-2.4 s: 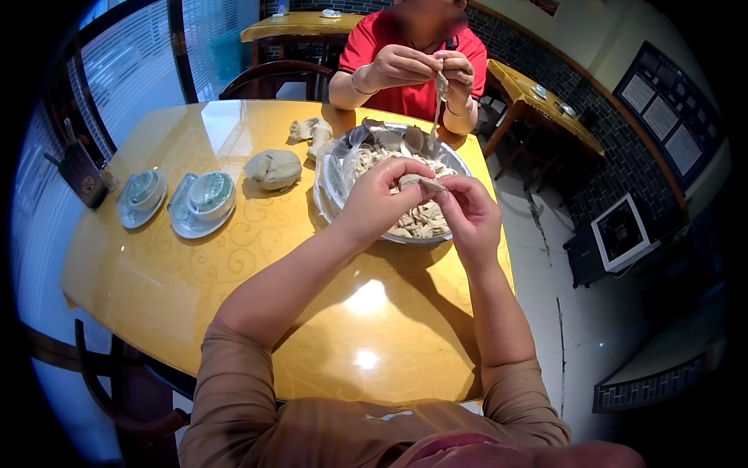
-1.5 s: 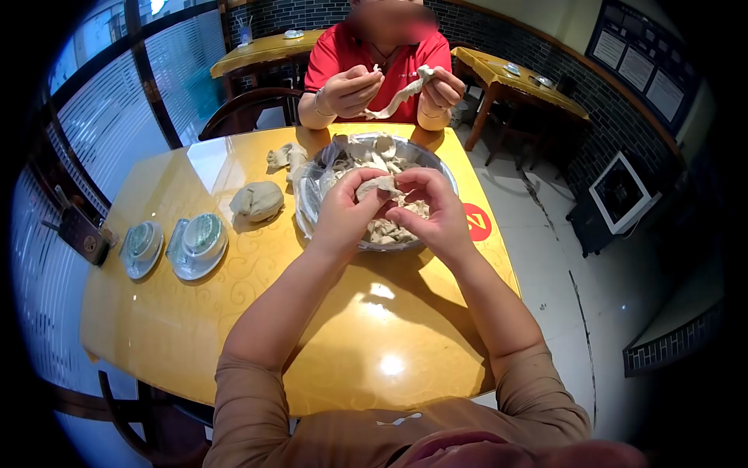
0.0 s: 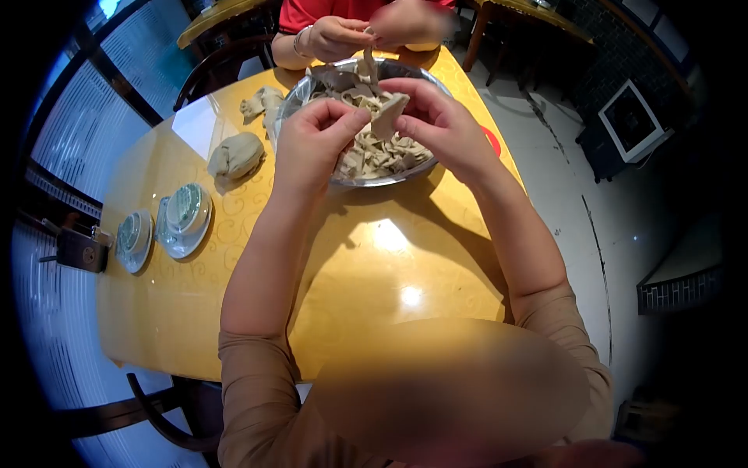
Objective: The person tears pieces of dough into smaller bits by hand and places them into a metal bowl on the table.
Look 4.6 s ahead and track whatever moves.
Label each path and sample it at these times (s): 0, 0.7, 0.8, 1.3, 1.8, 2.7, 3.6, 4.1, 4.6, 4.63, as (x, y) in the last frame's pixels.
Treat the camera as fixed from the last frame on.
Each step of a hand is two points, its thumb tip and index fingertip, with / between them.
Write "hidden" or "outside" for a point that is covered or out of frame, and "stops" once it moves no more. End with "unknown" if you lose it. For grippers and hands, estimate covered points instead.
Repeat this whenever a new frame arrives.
pale beige piece of dough: (388, 115) (378, 120) (378, 119) (381, 126) (356, 102) (381, 117) (369, 114) (379, 111) stops
left hand: (364, 114)/(358, 118) (381, 132)/(371, 126) (383, 131)/(372, 125) (383, 134)/(377, 130) (353, 99)/(348, 89) (381, 127)/(375, 125) (368, 112)/(366, 110) (374, 115)/(372, 116) (377, 129)/(371, 125) (377, 127)/(371, 123)
right hand: (395, 122)/(382, 89) (388, 128)/(388, 119) (389, 127)/(388, 118) (388, 130)/(390, 123) (401, 123)/(397, 100) (391, 130)/(387, 124) (400, 119)/(394, 101) (383, 128)/(382, 122) stops

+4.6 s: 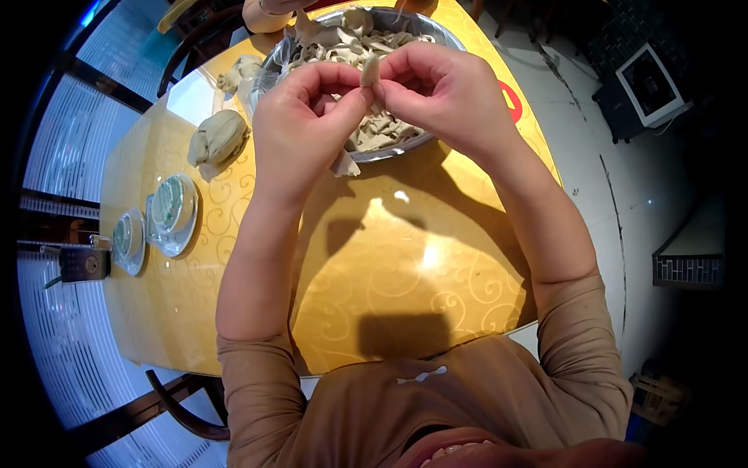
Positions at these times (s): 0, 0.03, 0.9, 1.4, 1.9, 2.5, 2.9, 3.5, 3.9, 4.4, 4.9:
pale beige piece of dough: (369, 74) (369, 73) (380, 93) (360, 89) (364, 86) (373, 91) (369, 93) (378, 102) (340, 142) (347, 122) (359, 85)
left hand: (367, 94)/(359, 88) (366, 91)/(359, 86) (368, 113)/(366, 107) (355, 87)/(350, 81) (366, 94)/(363, 73) (366, 95)/(359, 94) (365, 101)/(363, 99) (362, 109)/(365, 105) (348, 79)/(336, 92) (334, 63)/(343, 72) (346, 88)/(349, 63)
right hand: (379, 92)/(378, 84) (378, 89)/(378, 82) (396, 86)/(400, 78) (384, 90)/(383, 80) (377, 99)/(377, 90) (385, 96)/(383, 88) (383, 101)/(382, 93) (388, 104)/(394, 93) (401, 81)/(407, 73) (364, 113)/(361, 95) (370, 85)/(359, 74)

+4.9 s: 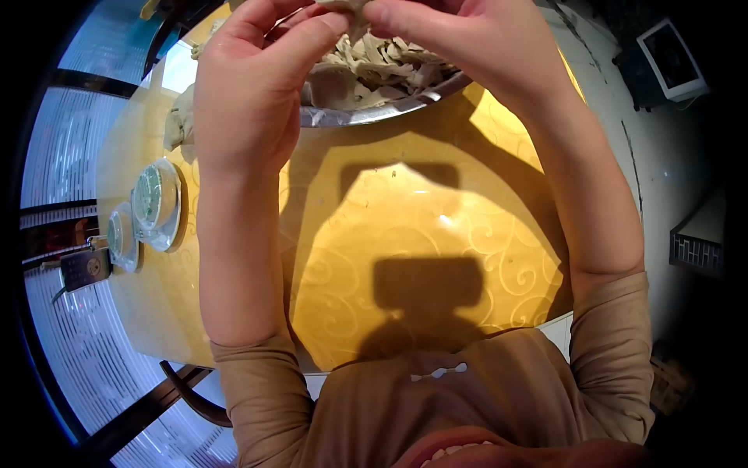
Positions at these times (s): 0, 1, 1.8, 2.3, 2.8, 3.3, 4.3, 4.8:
pale beige piece of dough: (351, 16) (364, 17) (374, 2) outside (363, 1) (379, 11) (323, 19) (356, 17)
left hand: (329, 21)/outside (363, 28)/(350, 20) outside (369, 23)/(352, 36) (375, 30)/(350, 42) (380, 33)/(363, 40) (343, 28)/outside (347, 32)/outside
right hand: (367, 14)/(349, 1) (394, 17)/(395, 12) outside outside (385, 21)/(368, 13) (385, 28)/(388, 18) (405, 3)/outside (380, 27)/(385, 16)

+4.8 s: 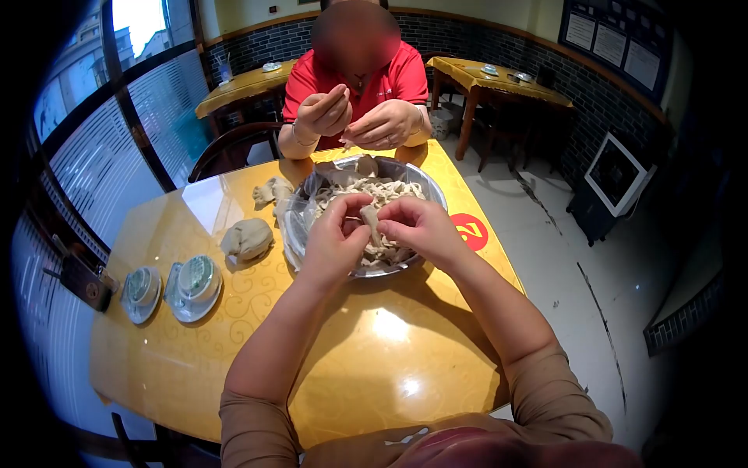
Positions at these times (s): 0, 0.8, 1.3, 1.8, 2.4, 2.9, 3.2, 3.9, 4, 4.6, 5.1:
left hand: (366, 227)/(369, 199) (375, 225)/(371, 221) (369, 228)/(370, 226) (371, 228)/(368, 228) (378, 234)/(368, 233) (377, 237)/(372, 234) (367, 228)/(365, 229) (375, 225)/(370, 196) (377, 228)/(371, 200) (382, 232)/(372, 208) (374, 226)/(371, 223)
right hand: (379, 226)/(382, 220) (383, 225)/(385, 220) (381, 224)/(379, 222) (381, 226)/(380, 224) (382, 236)/(382, 231) (385, 234)/(390, 230) (399, 215)/(403, 213) (393, 220)/(402, 218) (389, 218)/(395, 218) (385, 221)/(383, 218) (385, 228)/(376, 212)

